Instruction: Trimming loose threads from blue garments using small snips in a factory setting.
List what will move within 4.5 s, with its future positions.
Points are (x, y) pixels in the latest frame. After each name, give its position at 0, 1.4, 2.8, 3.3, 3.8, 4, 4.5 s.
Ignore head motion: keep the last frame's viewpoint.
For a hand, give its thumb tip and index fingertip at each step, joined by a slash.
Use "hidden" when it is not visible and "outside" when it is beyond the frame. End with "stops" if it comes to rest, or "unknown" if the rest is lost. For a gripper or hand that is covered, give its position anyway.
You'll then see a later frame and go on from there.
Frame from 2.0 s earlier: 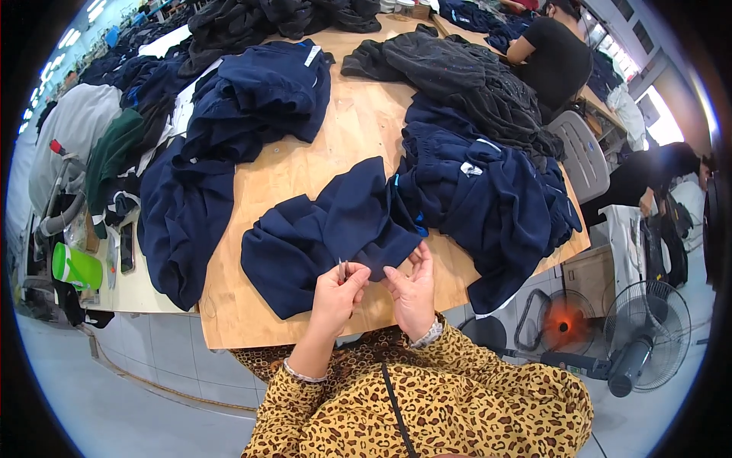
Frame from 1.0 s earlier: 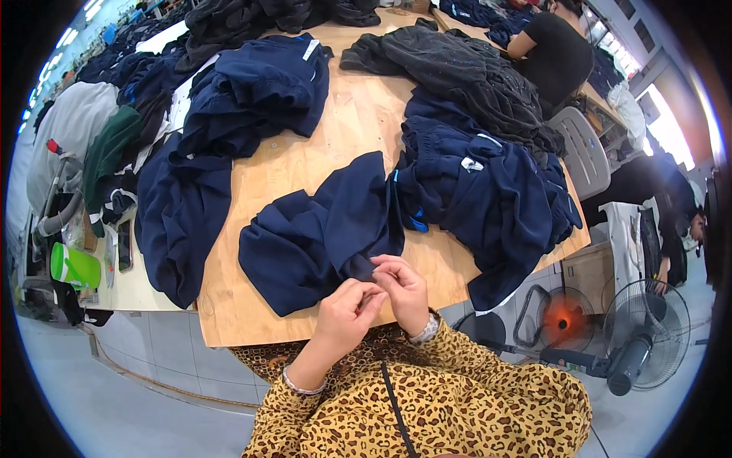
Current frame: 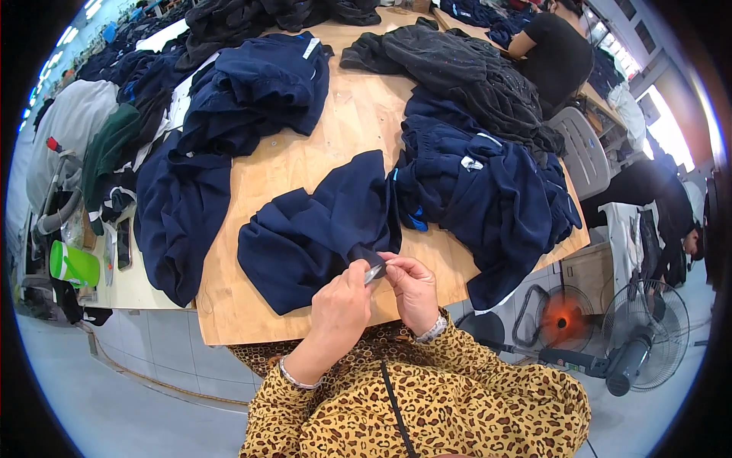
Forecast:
small metal thread snips: (373, 274) (369, 275) (370, 276) (350, 274) (353, 274) (354, 274) (341, 268)
left hand: (372, 284)/(365, 267) (368, 288)/(360, 269) (370, 287)/(364, 272) (366, 280)/(350, 258) (378, 305)/(370, 301) (373, 268)/(366, 261) (366, 263)/(365, 266)

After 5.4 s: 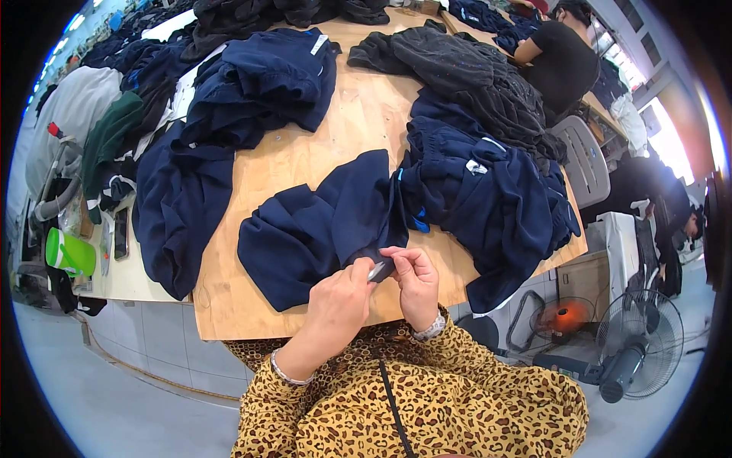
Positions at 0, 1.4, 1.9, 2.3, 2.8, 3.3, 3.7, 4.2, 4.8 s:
small metal thread snips: (375, 271) (308, 282) (363, 272) (349, 277) (333, 281) (317, 283) (318, 289) (310, 287) (239, 301)
left hand: (373, 284)/(369, 269) (312, 256)/(308, 259) (372, 266)/(366, 255) (356, 282)/(351, 273) (347, 257)/(336, 262) (323, 257)/(311, 260) (324, 265)/(313, 266) (320, 270)/(305, 264) (241, 283)/(237, 277)
right hand: (399, 255)/(393, 255) (408, 244)/(388, 243) (400, 254)/(388, 252) (397, 255)/(388, 247) (397, 255)/(396, 237) (404, 251)/(395, 242) (402, 254)/(398, 243) (395, 256)/(392, 243) (405, 233)/(406, 221)

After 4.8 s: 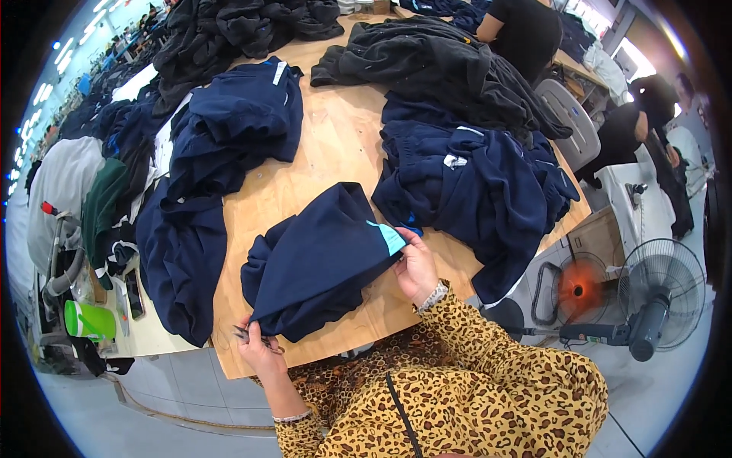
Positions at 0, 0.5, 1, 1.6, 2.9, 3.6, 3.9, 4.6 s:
small metal thread snips: (254, 338) (359, 284) (300, 282) (305, 286) hidden (235, 303) (242, 310) (254, 329)
left hand: (252, 321)/(247, 316) (358, 283)/(355, 271) (312, 269)/(311, 273) (320, 272)/(314, 268) (308, 317)/(307, 313) (245, 293)/(255, 296) (259, 304)/(263, 305) (285, 325)/(274, 319)
right hand: (398, 241)/(397, 230) (402, 255)/(403, 243) (408, 241)/(398, 255) (412, 237)/(399, 237) (412, 241)/(404, 233) (397, 188)/(393, 227) (405, 197)/(398, 231) (409, 260)/(413, 240)

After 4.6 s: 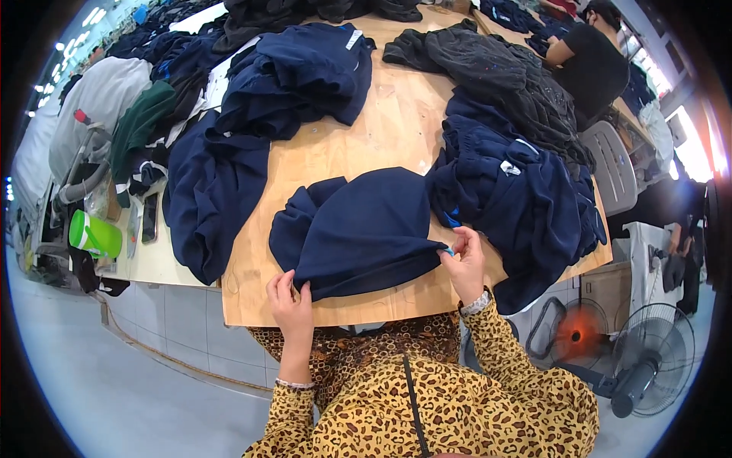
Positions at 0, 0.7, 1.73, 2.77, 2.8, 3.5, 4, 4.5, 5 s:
navy garment with light blue trim: (360, 232) (371, 236) (359, 148) (481, 285) (479, 303) (374, 145) (362, 193) (366, 194) (366, 206)
small metal thread snips: (272, 279) (278, 300) hidden hidden hidden (193, 245) (235, 250) (282, 254) (330, 257)
left hand: (304, 284)/(295, 275) (292, 288)/(287, 279) (229, 250)/(226, 243) (292, 322)/(278, 307) (281, 326)/(268, 312) (217, 239)/(216, 231) (287, 233)/(281, 228) (342, 274)/(338, 268) (351, 274)/(354, 258)
right hand: (444, 251)/(453, 232) (480, 250)/(503, 245) (475, 35)/(472, 24) (654, 304)/(648, 305) (654, 289)/(648, 287) (537, 232)/(524, 216) (409, 253)/(406, 248) (353, 269)/(334, 248) (387, 273)/(375, 253)

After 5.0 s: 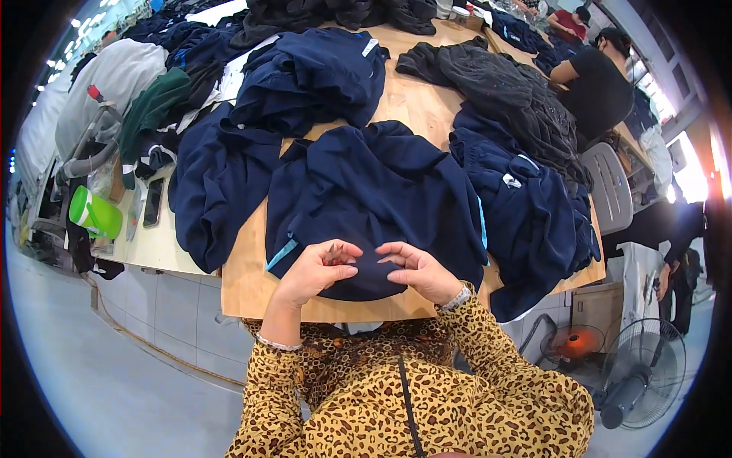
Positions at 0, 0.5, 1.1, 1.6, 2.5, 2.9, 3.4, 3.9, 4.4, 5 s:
navy garment with light blue trim: (375, 206) (378, 205) (380, 203) stops
small metal thread snips: (336, 253) (363, 275) hidden hidden (381, 264) (381, 269) (380, 270) (379, 268) (387, 272) (386, 276)
left hand: (355, 271)/(360, 255) (381, 271)/(379, 260) (383, 262)/(380, 259) (387, 256)/(385, 258) (378, 275)/(371, 256) (378, 282)/(370, 261) (374, 281)/(371, 263) (383, 280)/(381, 262) (388, 286)/(380, 264) (386, 287)/(380, 267)
right hand: (390, 272)/(380, 252) (402, 258)/(392, 241) (405, 261)/(394, 251) (397, 266)/(388, 260) (399, 252)/(393, 257) (394, 258)/(389, 262) (396, 258)/(392, 263) (406, 252)/(404, 258) (400, 253)/(399, 259) (398, 254)/(396, 261)

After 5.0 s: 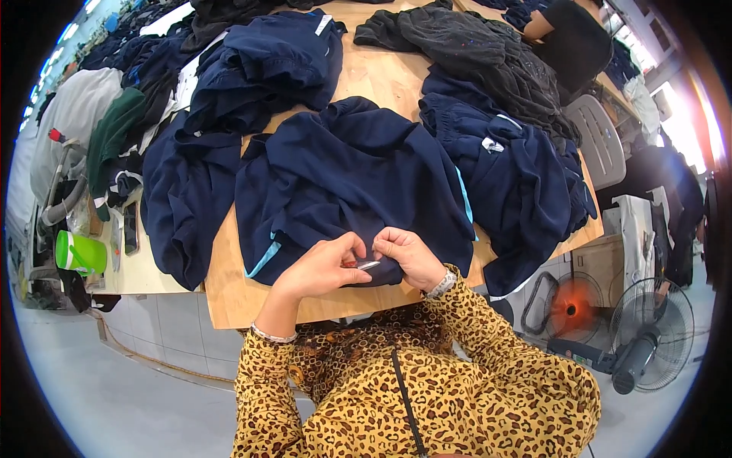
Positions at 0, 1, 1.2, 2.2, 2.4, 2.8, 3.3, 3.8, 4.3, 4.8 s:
small metal thread snips: (366, 266) (345, 233) (348, 232) (345, 242) (344, 245) (346, 243) (357, 262) stops
left hand: (367, 278)/(358, 257) (362, 251)/(366, 237) (364, 248)/(368, 236) (371, 246)/(367, 246) (364, 244)/(364, 248) (367, 244)/(367, 250) (368, 271)/(350, 247) stops
right hand: (376, 241)/(375, 248) (388, 269)/(376, 240) (389, 267)/(377, 238) (389, 254)/(383, 233) (391, 252)/(386, 231) (389, 255)/(384, 234) (389, 250)/(378, 237) stops

